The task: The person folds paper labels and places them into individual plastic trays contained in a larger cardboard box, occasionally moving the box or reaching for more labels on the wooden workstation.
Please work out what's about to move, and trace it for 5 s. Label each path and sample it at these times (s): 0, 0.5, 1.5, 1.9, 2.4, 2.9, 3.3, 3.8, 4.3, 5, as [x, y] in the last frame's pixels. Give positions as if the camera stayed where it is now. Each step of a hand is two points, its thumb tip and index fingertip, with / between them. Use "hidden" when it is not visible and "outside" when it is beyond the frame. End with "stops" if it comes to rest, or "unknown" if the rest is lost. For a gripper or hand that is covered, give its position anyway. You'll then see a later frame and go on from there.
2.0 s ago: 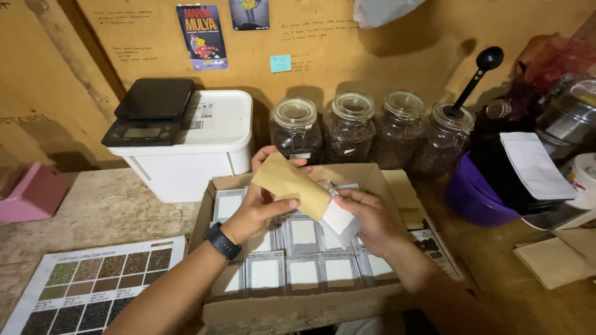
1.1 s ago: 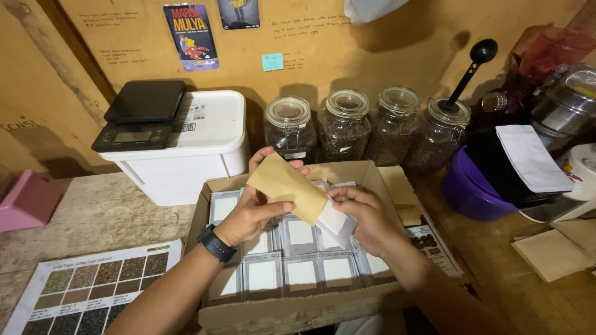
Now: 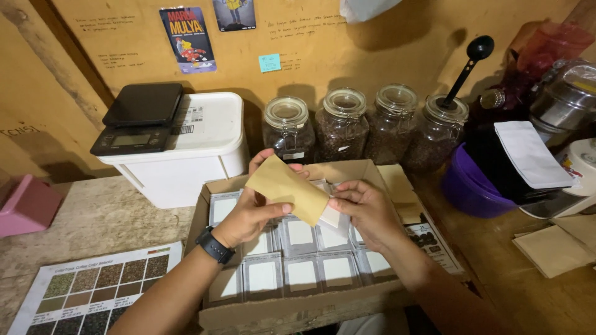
kraft paper pouch: [287, 189] [285, 184] [299, 183] [291, 188] [289, 187] [294, 191] [300, 196] [321, 198] [317, 212] [311, 208]
white drip coffee filter bag: [332, 214] [330, 206] [337, 197] [319, 197] [313, 198] hidden hidden hidden hidden hidden
left hand: [290, 210]/[272, 152] [293, 205]/[266, 148] [284, 176]/[273, 161] [280, 175]/[273, 162] [274, 176]/[277, 164] [282, 184]/[290, 165] [292, 188]/[301, 171] [316, 217]/[312, 205] [321, 227]/[324, 210] [318, 212]/[313, 205]
right hand: [333, 202]/[339, 187] [339, 193]/[338, 185] [331, 198]/[329, 193] [325, 206]/[322, 201] [320, 211]/[316, 202] [309, 222]/[311, 208] [321, 215]/[318, 209] [339, 199]/[351, 186] [327, 218]/[337, 203] [323, 213]/[334, 224]

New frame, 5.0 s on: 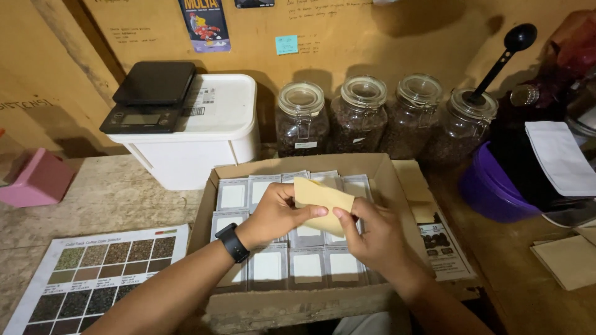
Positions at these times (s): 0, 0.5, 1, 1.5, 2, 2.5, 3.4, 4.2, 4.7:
kraft paper pouch: [323, 204] [322, 213] [329, 222] [343, 211] [344, 176] [337, 177] [319, 215] [312, 215] [311, 217]
left hand: [330, 209]/[325, 201] [323, 206]/[323, 206] [325, 211]/[323, 209] [332, 231]/[335, 214] [321, 199]/[318, 192] [318, 188]/[322, 209] [324, 216]/[328, 198] [306, 185]/[307, 209] [307, 185]/[300, 213]
right hand: [336, 211]/[346, 222] [332, 219]/[340, 222] [334, 217]/[339, 218] [368, 207]/[363, 210] [338, 203]/[343, 214] [340, 200]/[338, 231] [337, 214]/[357, 238] [328, 219]/[340, 228] [326, 220]/[342, 230]

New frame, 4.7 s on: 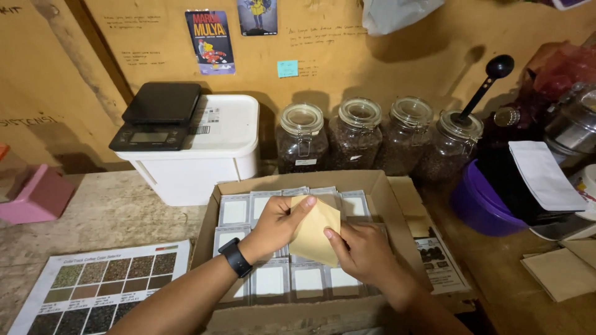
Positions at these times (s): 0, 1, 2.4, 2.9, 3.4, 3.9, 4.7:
kraft paper pouch: [315, 230] [316, 228] [453, 196] [584, 269] [567, 276] stops
left hand: [312, 199]/[305, 226] [329, 209]/[319, 222] [301, 191]/[304, 195] [272, 197]/[274, 208] [254, 199]/[257, 209] [279, 207]/[276, 217] [327, 226]/[328, 224]
right hand: [329, 233]/[344, 243] [331, 229]/[344, 246] [469, 223]/[459, 215] outside [584, 295]/[580, 288] [538, 281]/[550, 266] [546, 281]/[547, 276]

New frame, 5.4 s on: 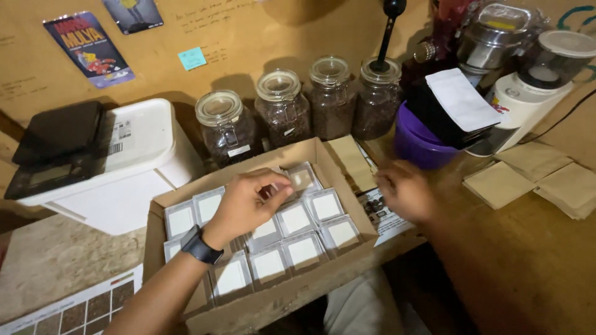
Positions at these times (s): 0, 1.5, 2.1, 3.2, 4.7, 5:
kraft paper pouch: [352, 162] [329, 149] [245, 159] [247, 170] [230, 160] [237, 153]
left hand: [288, 191]/[292, 186] [272, 188]/[275, 174] [233, 158]/[235, 169] [248, 168]/[248, 177] [239, 171]/[239, 181] [249, 177]/[231, 153]
right hand: [378, 179]/[379, 177] [351, 134]/[349, 138] [250, 162]/[254, 156] [254, 172]/[250, 174] [255, 180]/[252, 171] [259, 168]/[264, 166]

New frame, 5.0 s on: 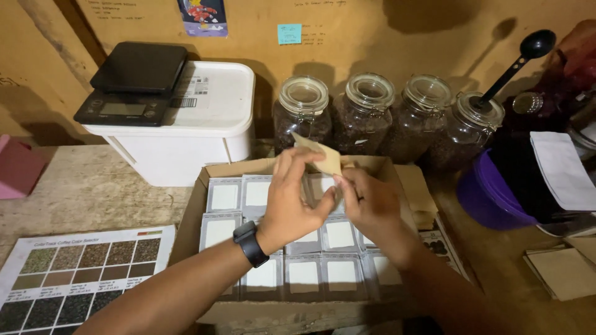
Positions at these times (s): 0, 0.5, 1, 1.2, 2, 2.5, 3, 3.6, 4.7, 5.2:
kraft paper pouch: [319, 155] [323, 169] [323, 167] [323, 168] [326, 177] [329, 175] [331, 177] [337, 175] [325, 173] [325, 173]
left hand: [331, 189]/[324, 159] [323, 184]/[327, 140] [320, 184]/[326, 139] [318, 186]/[327, 140] [325, 199]/[337, 151] [314, 192]/[332, 146] [318, 186]/[339, 151] [316, 175]/[336, 147] [304, 166]/[307, 133] [319, 174]/[310, 128]
right hand: [335, 179]/[341, 178] [336, 186]/[339, 186] [332, 187]/[331, 185] [329, 193]/[325, 179] [324, 206]/[320, 197] [332, 199]/[325, 191] [331, 212]/[323, 195] [333, 203]/[328, 190] [312, 224]/[335, 215] [307, 229]/[332, 217]

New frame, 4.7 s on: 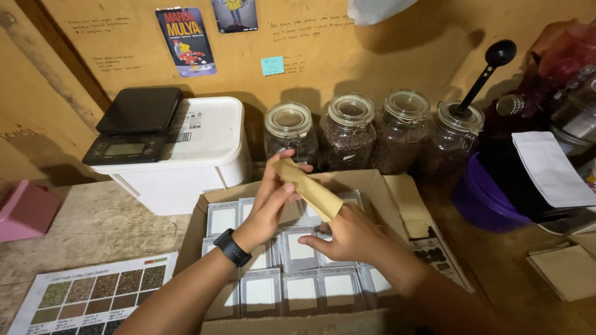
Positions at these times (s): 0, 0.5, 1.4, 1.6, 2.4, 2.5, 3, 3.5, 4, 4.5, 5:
kraft paper pouch: [308, 189] [308, 189] [301, 184] [285, 176] [279, 173] [279, 173] [279, 174] [280, 175] [279, 174] [278, 172] [272, 167]
white drip coffee filter bag: [351, 199] [351, 199] [351, 199] [351, 199] [351, 199] [351, 199] [351, 199] [351, 199] [346, 202] [353, 183] [341, 198]
left hand: [286, 184]/[289, 153] [301, 191]/[290, 149] [294, 180]/[281, 144] [279, 169]/[265, 139] [271, 164]/[258, 138] [271, 165]/[257, 138] [272, 166]/[260, 138] [274, 167]/[260, 138] [273, 167]/[260, 138] [269, 163]/[256, 138] [253, 156]/[253, 138]
right hand: [300, 239]/[323, 229] [295, 244]/[320, 230] [305, 237]/[321, 223] [321, 216]/[313, 204] [413, 222]/[404, 211] [413, 221]/[403, 211] [365, 206]/[365, 207] [350, 224]/[349, 197] [357, 219]/[349, 188] [357, 191]/[356, 177] [344, 193]/[344, 183]

